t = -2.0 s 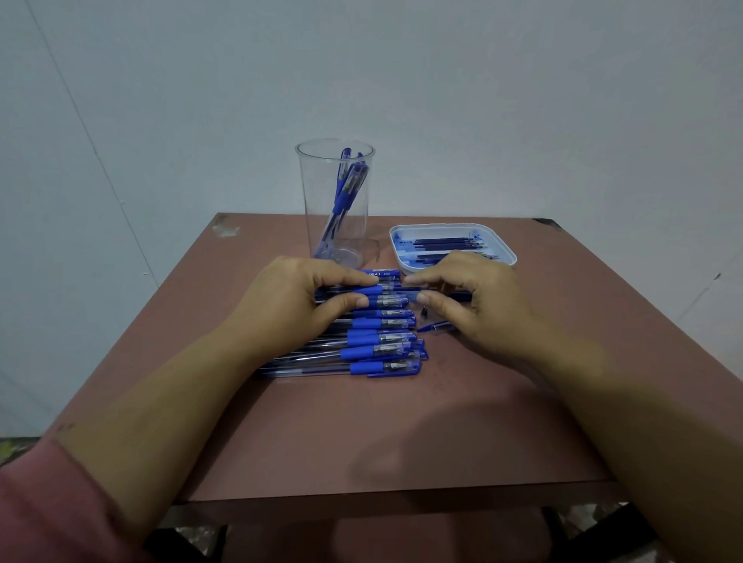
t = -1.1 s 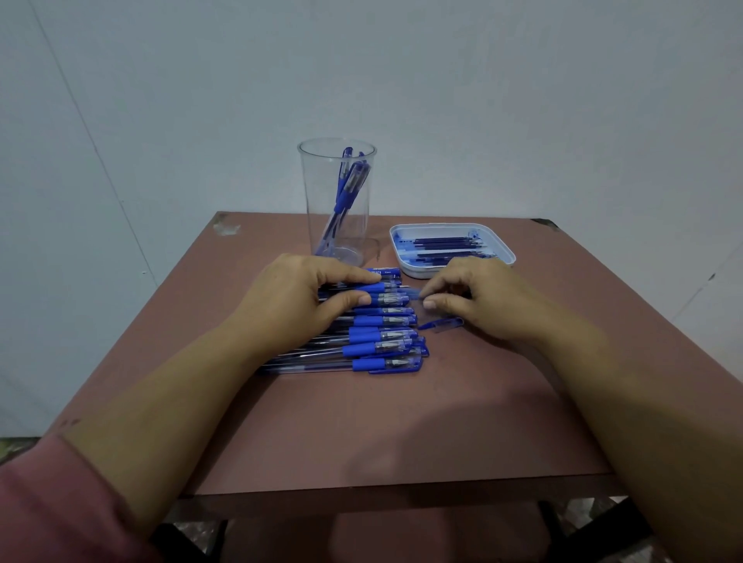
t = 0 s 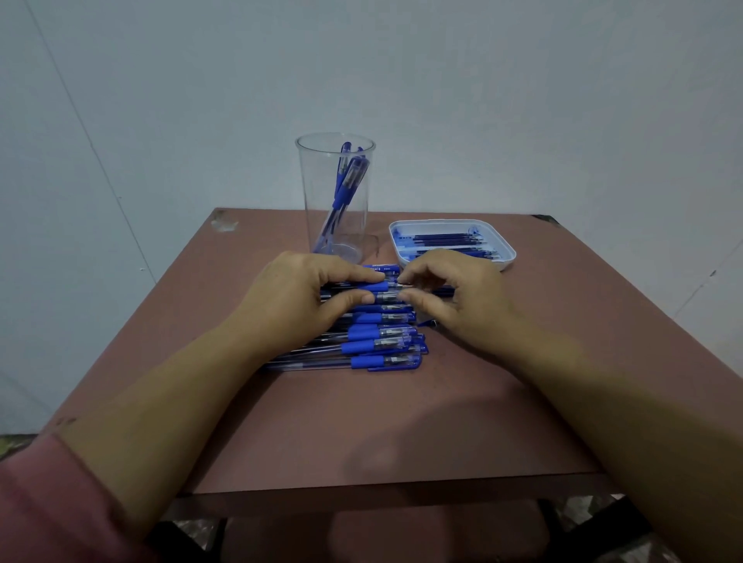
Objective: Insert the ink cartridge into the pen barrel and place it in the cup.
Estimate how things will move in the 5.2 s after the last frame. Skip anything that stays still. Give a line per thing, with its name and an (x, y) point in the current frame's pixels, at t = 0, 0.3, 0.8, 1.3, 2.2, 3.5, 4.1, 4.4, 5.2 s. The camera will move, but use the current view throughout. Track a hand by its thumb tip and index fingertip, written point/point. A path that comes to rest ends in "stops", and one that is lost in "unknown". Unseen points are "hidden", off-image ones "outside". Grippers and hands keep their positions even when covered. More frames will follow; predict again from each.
blue gel pen: (352, 286) (351, 286) (352, 286) (354, 288) (351, 284) (379, 267) (413, 185) (377, 109) (333, 199)
clear pen cap with blue clip: (427, 322) (427, 322) (427, 322) (427, 322) (441, 303) (442, 269) (497, 156) (439, 70) hidden
left hand: (369, 295)/(381, 268) (368, 294)/(380, 267) (370, 294)/(381, 270) (371, 297)/(384, 271) (367, 292)/(377, 267) (382, 299)/(376, 247) (377, 355)/(348, 287) stops
right hand: (398, 289)/(399, 277) (399, 289)/(400, 279) (400, 293)/(396, 271) (400, 284)/(399, 283) (430, 312)/(427, 302) (413, 268)/(411, 258) (452, 174)/(481, 150) (411, 99)/(442, 82) (404, 238)/(397, 222)

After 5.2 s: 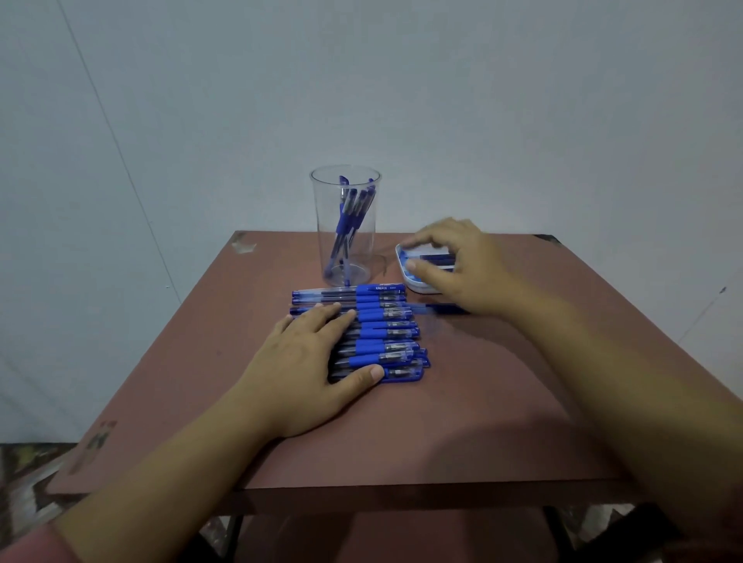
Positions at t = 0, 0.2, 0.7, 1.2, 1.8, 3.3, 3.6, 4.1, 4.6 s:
blue gel pen: hidden (353, 315) (359, 325) (361, 296) (351, 292) (358, 303) (358, 301) (363, 305) (363, 305)
clear pen cap with blue clip: hidden hidden hidden (411, 289) (397, 284) (437, 313) (439, 331) (433, 335) (433, 335)
left hand: (378, 366)/(356, 303) (379, 366)/(357, 303) (378, 350)/(363, 300) (373, 311)/(391, 277) (367, 298)/(384, 278) (371, 305)/(383, 278) (372, 304)/(382, 280) (379, 310)/(392, 285) (378, 310)/(392, 286)
right hand: (407, 260)/(400, 245) (408, 316)/(401, 305) (406, 319)/(408, 320) (416, 281)/(415, 284) (400, 288)/(395, 271) (444, 318)/(442, 309) (445, 341)/(444, 328) (403, 296)/(400, 302) (403, 306)/(404, 300)

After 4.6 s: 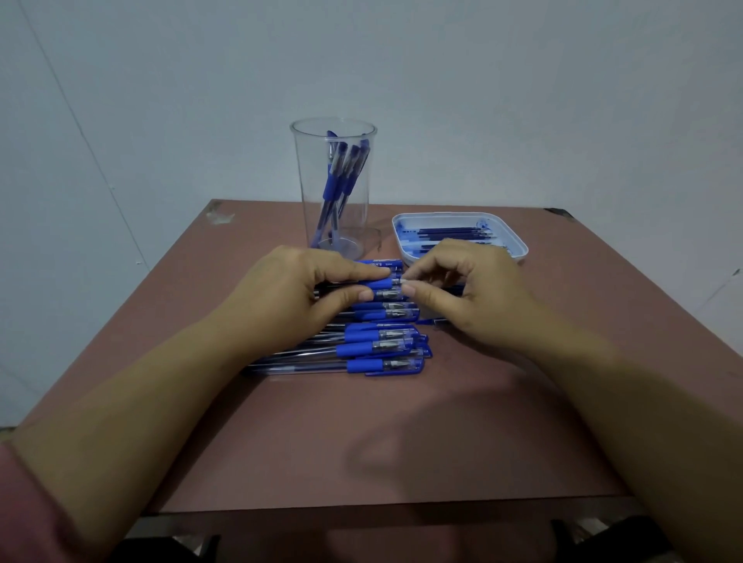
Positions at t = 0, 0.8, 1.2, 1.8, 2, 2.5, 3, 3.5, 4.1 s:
blue gel pen: (353, 284) (352, 283) (352, 284) (344, 278) (347, 280) (347, 283) (350, 283) (351, 285) (338, 275)
metal pen tip cone: (399, 282) (400, 281) (399, 280) (430, 277) (438, 301) (436, 303) stops
blue ink cartridge: hidden hidden hidden hidden (401, 277) (401, 279) (404, 281) (412, 283) (449, 279)
left hand: (370, 291)/(387, 263) (368, 289)/(384, 263) (374, 292)/(387, 264) (365, 282)/(382, 252) (363, 287)/(380, 259) (364, 289)/(382, 264) (364, 293)/(383, 265) (365, 293)/(384, 266) (353, 281)/(367, 255)
right hand: (400, 286)/(402, 279) (400, 286)/(404, 274) (401, 276)/(399, 281) (428, 279)/(423, 276) (441, 296)/(426, 300) (404, 284)/(397, 269) (410, 289)/(398, 271) (415, 287)/(405, 276) (460, 277)/(456, 276)

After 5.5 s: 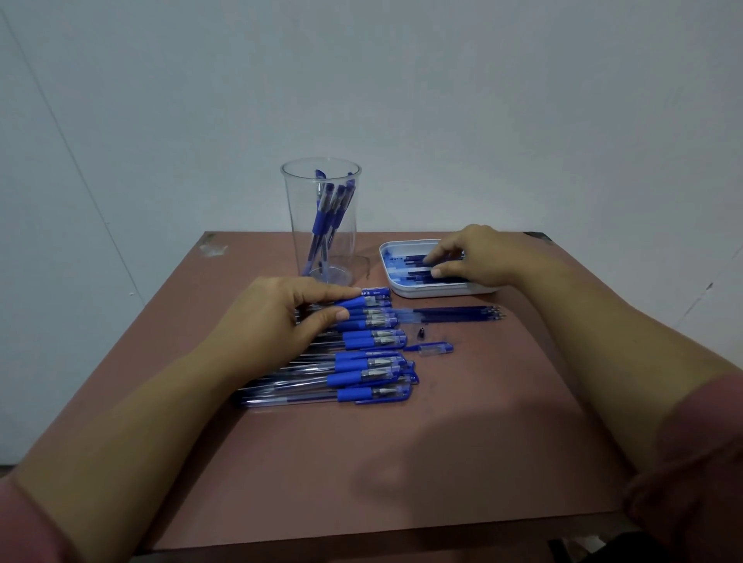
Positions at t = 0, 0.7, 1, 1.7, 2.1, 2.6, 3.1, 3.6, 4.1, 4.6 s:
metal pen tip cone: (420, 334) (420, 334) (420, 334) (420, 334) (420, 334) (420, 334) (420, 334) (420, 334) (418, 332) (394, 305)
blue ink cartridge: (427, 265) (428, 262) (430, 250) (433, 294) (440, 299) (428, 303) (404, 304) (392, 305) hidden hidden
right hand: (432, 270)/(422, 260) (426, 266)/(422, 261) (429, 252)/(424, 247) (411, 302)/(408, 294) (404, 302)/(399, 299) (407, 306)/(398, 301) (400, 313)/(387, 291) (408, 306)/(401, 302) (416, 335)/(408, 328) (396, 313)/(393, 304)

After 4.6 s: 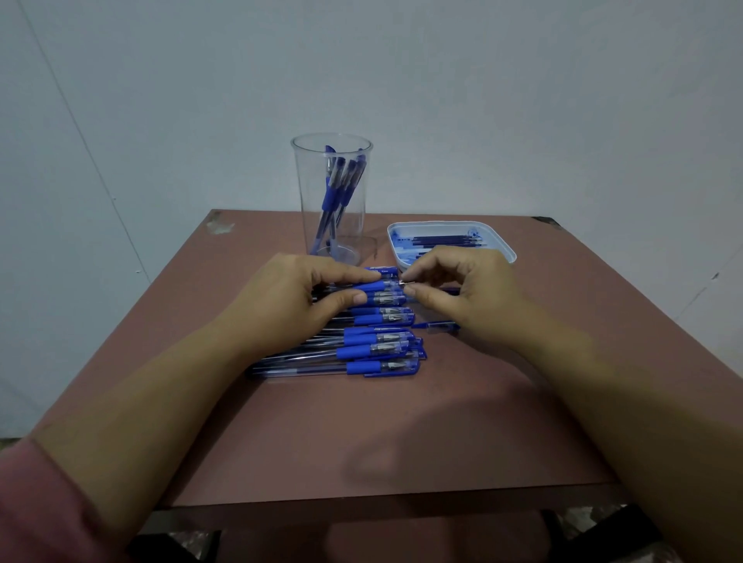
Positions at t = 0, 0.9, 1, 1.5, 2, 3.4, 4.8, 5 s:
blue gel pen: (347, 287) (348, 289) (349, 289) (350, 290) (351, 291) (348, 295) (338, 197) (338, 197)
clear pen cap with blue clip: (437, 326) (437, 326) (437, 326) (437, 326) (437, 326) (402, 294) hidden hidden
left hand: (362, 294)/(380, 269) (364, 298)/(382, 270) (364, 298)/(383, 269) (365, 299)/(383, 272) (367, 301)/(384, 274) (363, 301)/(373, 278) (356, 365)/(339, 295) (355, 367)/(339, 295)
right hand: (406, 290)/(403, 281) (396, 290)/(396, 283) (397, 288)/(392, 277) (398, 291)/(399, 285) (400, 293)/(394, 271) (394, 296)/(389, 282) (355, 149)/(347, 149) (383, 204)/(375, 186)

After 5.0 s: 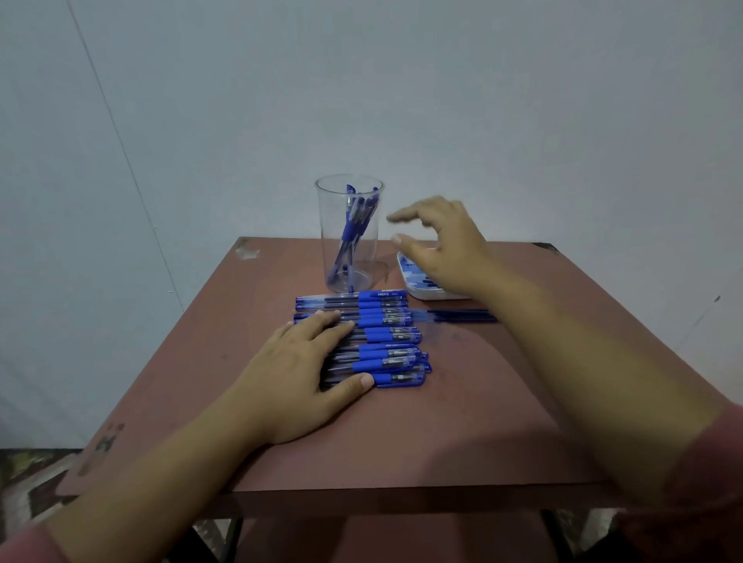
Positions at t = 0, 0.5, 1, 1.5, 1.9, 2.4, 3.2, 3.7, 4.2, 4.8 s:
blue gel pen: hidden (358, 324) (364, 298) (367, 300) (364, 301) (353, 300) (365, 307) stops
clear pen cap with blue clip: hidden hidden (406, 297) (407, 292) (417, 294) (441, 334) (430, 337) stops
left hand: (369, 376)/(355, 314) (369, 375)/(355, 314) (386, 320)/(382, 283) (379, 304)/(394, 288) (372, 304)/(394, 282) (368, 304)/(376, 275) (380, 310)/(392, 290) stops
right hand: (393, 236)/(386, 221) (397, 322)/(394, 318) (414, 296)/(411, 299) (407, 290)/(402, 287) (425, 297)/(424, 291) (446, 347)/(444, 334) (402, 313)/(403, 298) (402, 308)/(402, 307) (399, 314)/(402, 301) (404, 312)/(404, 307)

